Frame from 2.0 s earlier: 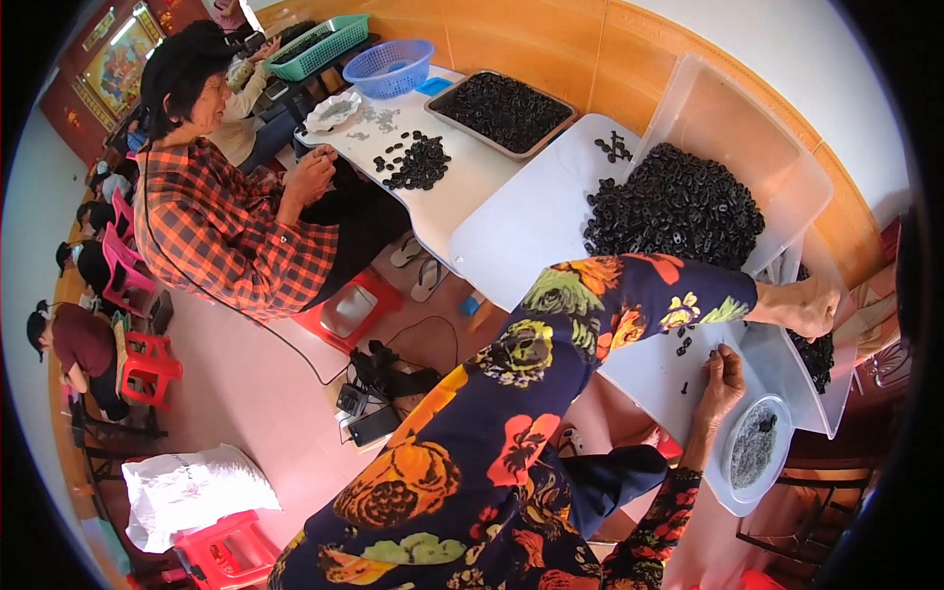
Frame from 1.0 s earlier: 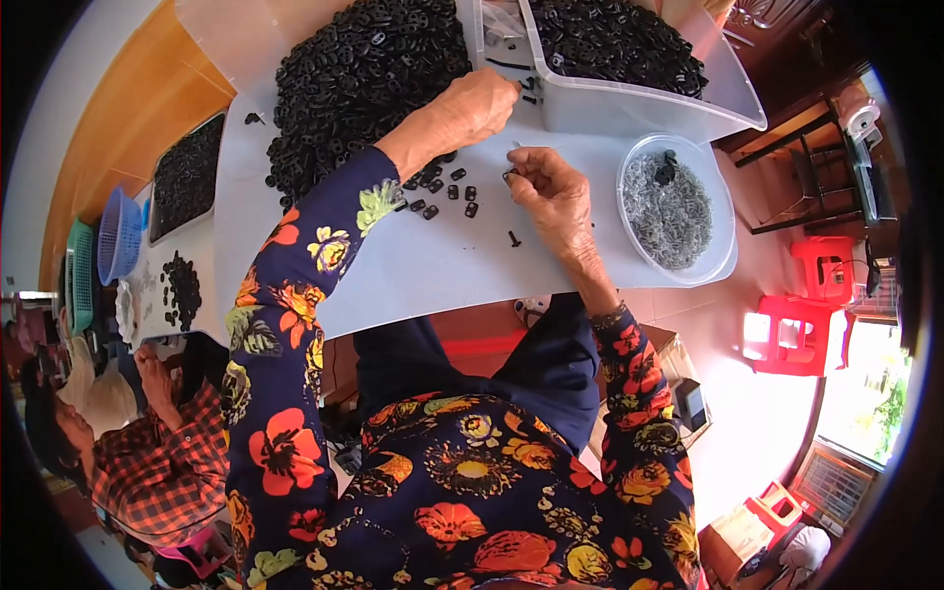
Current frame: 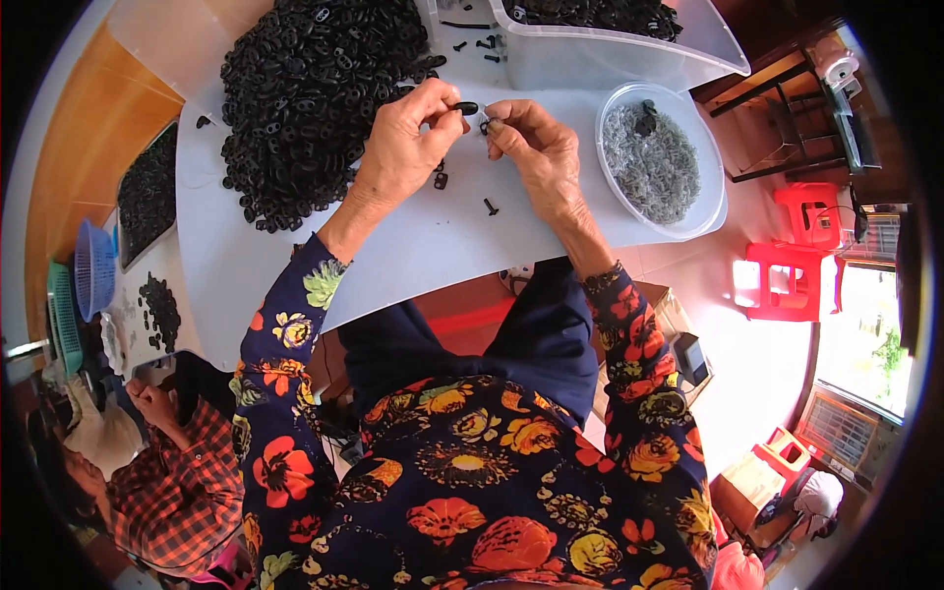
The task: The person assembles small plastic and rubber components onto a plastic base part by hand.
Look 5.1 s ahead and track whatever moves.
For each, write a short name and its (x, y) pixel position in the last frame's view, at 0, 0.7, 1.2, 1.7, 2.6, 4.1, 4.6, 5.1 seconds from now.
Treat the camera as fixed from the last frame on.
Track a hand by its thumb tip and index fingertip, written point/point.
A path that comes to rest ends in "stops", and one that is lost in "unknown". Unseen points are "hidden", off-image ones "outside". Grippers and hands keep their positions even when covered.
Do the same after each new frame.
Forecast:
small black plastic base with pin: (485, 128) (482, 133) (485, 124) (492, 115) (484, 121) (482, 145) (484, 141) (503, 101)
black oval plastic cover: (465, 108) (466, 116) (484, 112) (491, 109) (483, 116) (479, 142) (481, 139) (501, 99)
left hand: (456, 115)/(460, 107) (460, 117)/(468, 107) (475, 110)/(482, 99) (483, 103)/(482, 114) (473, 113)/(467, 126) (469, 136)/(458, 150) (470, 129)/(461, 146) (454, 124)/(456, 153)
right hand: (494, 127)/(488, 115) (492, 128)/(484, 120) (495, 126)/(494, 116) (499, 121)/(503, 102) (491, 130)/(492, 106) (474, 159)/(480, 137) (474, 155)/(483, 135) (496, 115)/(514, 97)

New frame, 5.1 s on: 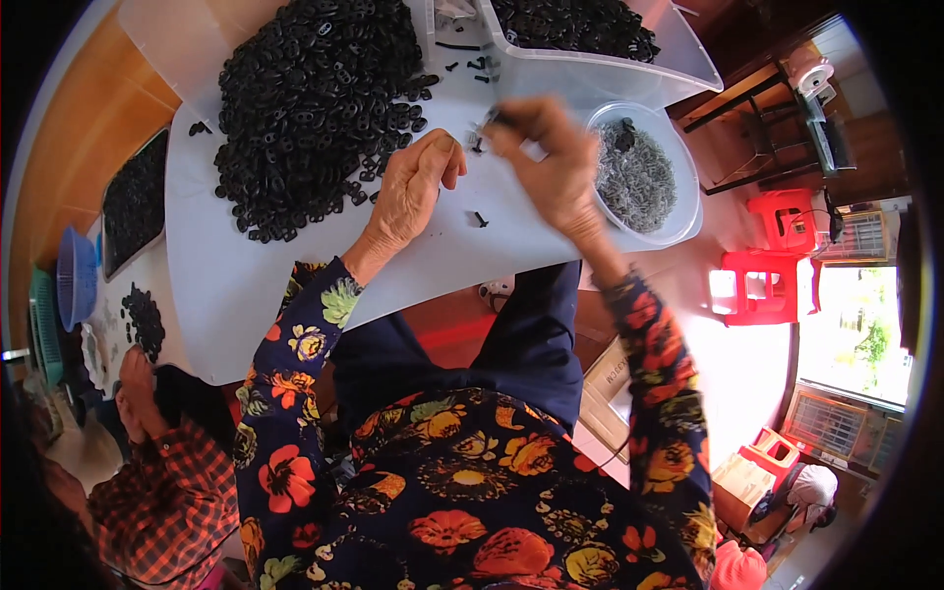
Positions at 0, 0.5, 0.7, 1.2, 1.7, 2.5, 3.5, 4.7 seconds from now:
black oval plastic piece: hidden hidden hidden hidden (424, 104) (441, 133) (454, 145) (453, 150)
left hand: (448, 138)/(448, 167) (439, 146)/(437, 180) (449, 150)/(442, 181) (463, 172)/(452, 184) (459, 169)/(452, 181) (433, 134)/(445, 135) (441, 141)/(449, 142) (448, 147)/(455, 146)
right hand: (490, 130)/(507, 113) (463, 91)/(457, 82) (463, 80)/(458, 74) (455, 91)/(446, 88) (431, 107)/(424, 98) (455, 138)/(446, 133) (464, 154)/(459, 137) (463, 164)/(463, 153)

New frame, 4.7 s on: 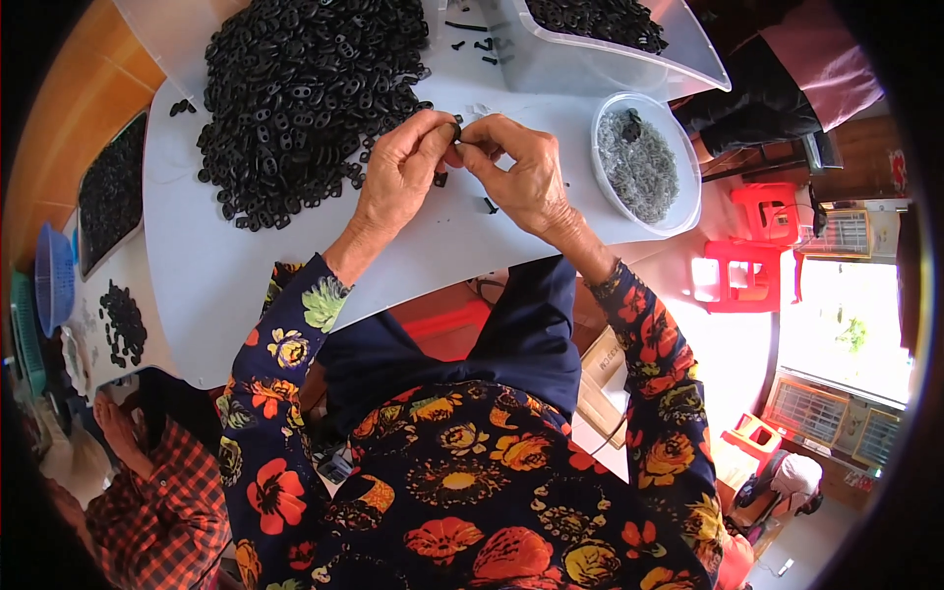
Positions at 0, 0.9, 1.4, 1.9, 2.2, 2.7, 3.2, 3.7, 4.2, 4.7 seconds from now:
small black rectangular plastic base: (457, 119) (457, 119) (457, 119) (457, 119) (457, 119) (463, 122) (468, 125) (472, 127) (470, 134) (481, 135)
left hand: (451, 130)/(458, 130) (433, 127)/(448, 125) (438, 124)/(449, 117) (429, 144)/(441, 129) (431, 143)/(442, 125) (445, 128)/(448, 120) (457, 128)/(473, 109) (466, 130)/(465, 122) (461, 143)/(466, 141) (472, 145)/(478, 144)
right hand: (466, 149)/(467, 137) (501, 103)/(497, 96) (480, 105)/(480, 103) (476, 101)/(481, 97) (482, 104)/(479, 101) (494, 141)/(492, 131) (486, 132)/(484, 119) (487, 136)/(483, 131) (489, 138)/(485, 128) (499, 130)/(495, 121)

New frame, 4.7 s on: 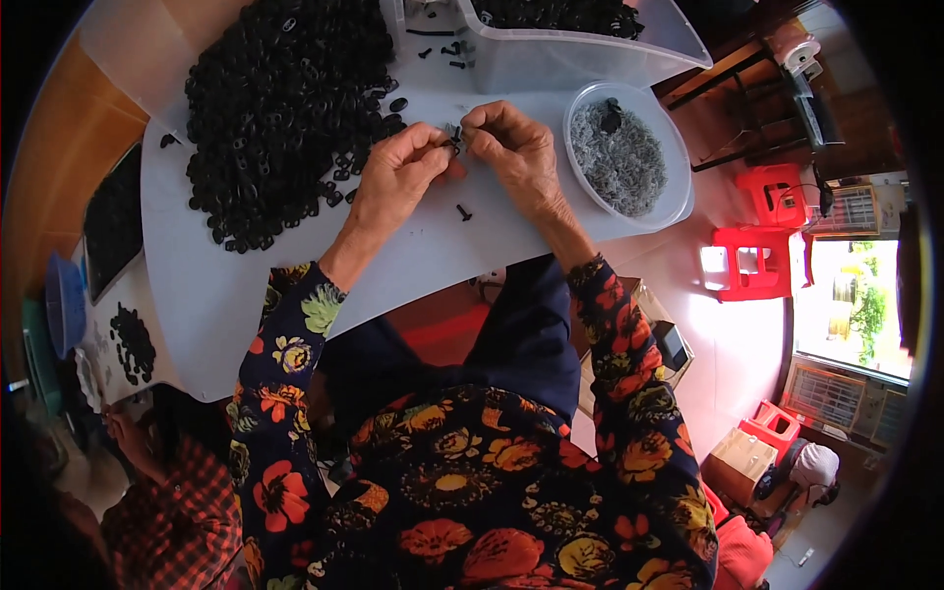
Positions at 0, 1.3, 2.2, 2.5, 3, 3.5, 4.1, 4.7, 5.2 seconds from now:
left hand: (446, 153)/(453, 150) (451, 150)/(460, 147) (447, 150)/(453, 145) (451, 154)/(459, 146) (446, 145)/(449, 140) (447, 149)/(447, 150) (409, 96)/(402, 94) (424, 104)/(437, 109) (434, 115)/(444, 131)

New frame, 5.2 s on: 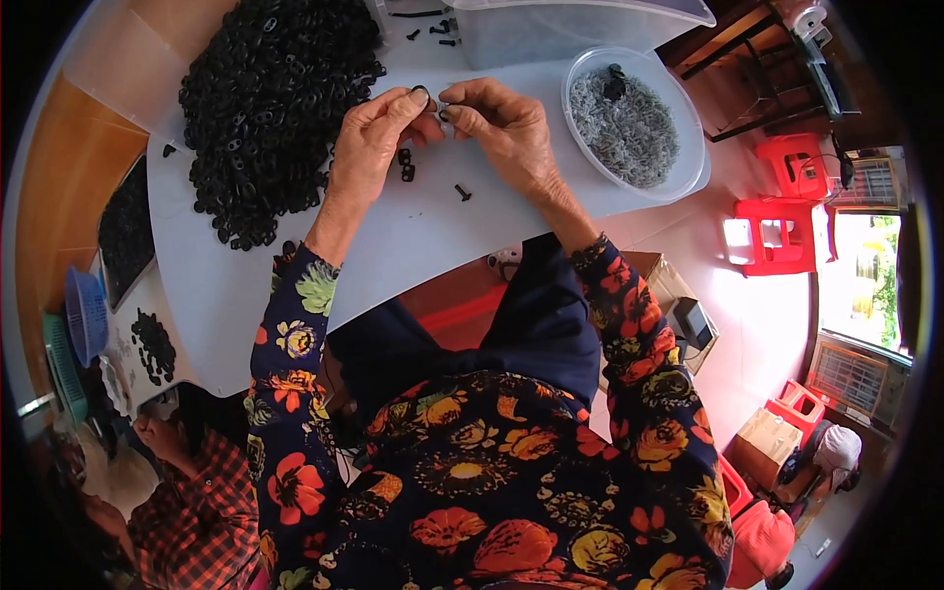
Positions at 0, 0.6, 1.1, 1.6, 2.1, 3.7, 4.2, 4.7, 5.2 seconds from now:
black oval plastic cover: (422, 96) (438, 103) (439, 103) (440, 102) (440, 105) (443, 127) (444, 123) hidden hidden
left hand: (421, 97)/(435, 112) (433, 99)/(426, 111) (431, 93)/(426, 116) (432, 97)/(432, 110) (431, 102)/(429, 114) (431, 121)/(428, 133) (429, 112)/(428, 136) (367, 89)/(378, 74) (389, 118)/(390, 106)
right hand: (455, 109)/(445, 98) (455, 112)/(446, 87) (446, 123)/(439, 91) (446, 118)/(443, 87) (444, 123)/(440, 91) (440, 142)/(451, 122) (437, 138)/(447, 122) outside (456, 131)/(464, 126)

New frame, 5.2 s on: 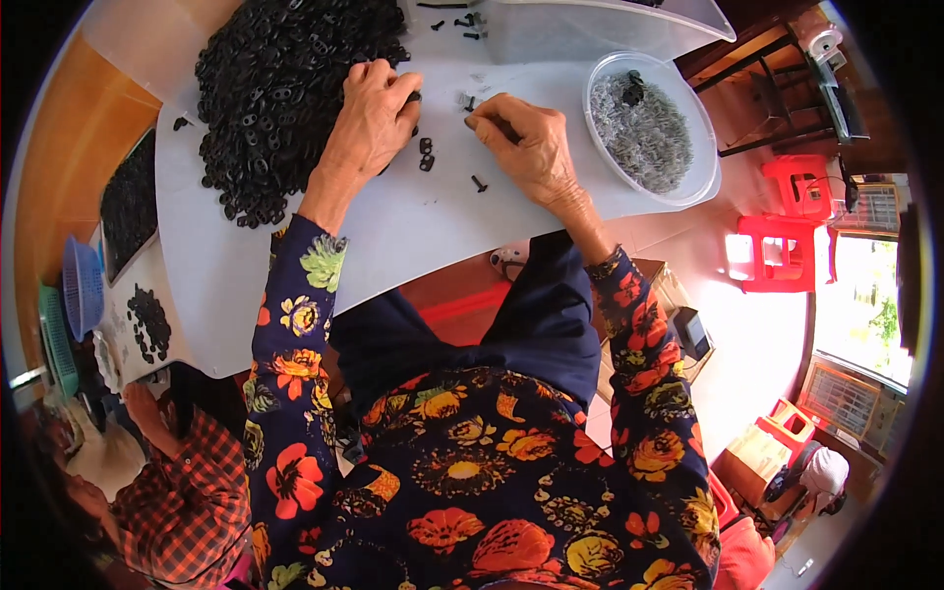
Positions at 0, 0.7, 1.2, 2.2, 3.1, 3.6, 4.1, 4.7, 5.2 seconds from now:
tiny metal spring: hidden (492, 108) (487, 104) (478, 101) (466, 114) (467, 120) (462, 124) (459, 127) (458, 118)
left hand: (407, 106)/(410, 94) (454, 81)/(452, 79) (435, 90)/(433, 87) (468, 99)/(476, 77) (413, 138)/(413, 135) (418, 154)/(410, 157) (420, 150)/(419, 139) (408, 151)/(406, 143) (451, 133)/(452, 124)
right hand: (476, 123)/(483, 119) (498, 102)/(502, 103) (493, 101)/(498, 102) (485, 107)/(484, 103) (475, 123)/(474, 115) (473, 127)/(472, 119) (468, 129)/(465, 119) (466, 132)/(464, 122) (472, 124)/(467, 113)

